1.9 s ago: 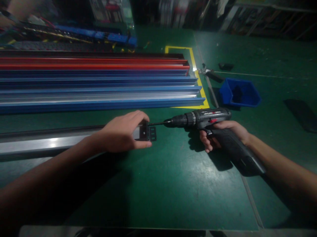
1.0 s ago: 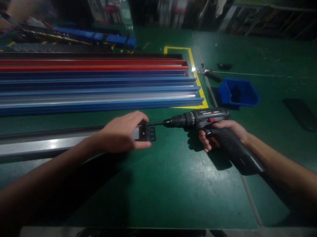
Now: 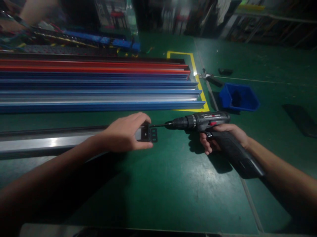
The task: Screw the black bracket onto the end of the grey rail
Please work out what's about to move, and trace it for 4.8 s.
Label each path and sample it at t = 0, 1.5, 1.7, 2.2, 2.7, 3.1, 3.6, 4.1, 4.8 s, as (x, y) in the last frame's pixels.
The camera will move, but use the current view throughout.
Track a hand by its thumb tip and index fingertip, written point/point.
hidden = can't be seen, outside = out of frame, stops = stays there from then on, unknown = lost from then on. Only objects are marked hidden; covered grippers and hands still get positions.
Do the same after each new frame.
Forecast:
right hand: (216, 128)/(204, 137) (217, 132)/(205, 139) (217, 132)/(205, 139) (219, 134)/(204, 140) (218, 136)/(208, 142) (218, 136)/(208, 142) (218, 136)/(208, 142) (217, 135)/(205, 140) (217, 134)/(205, 140)

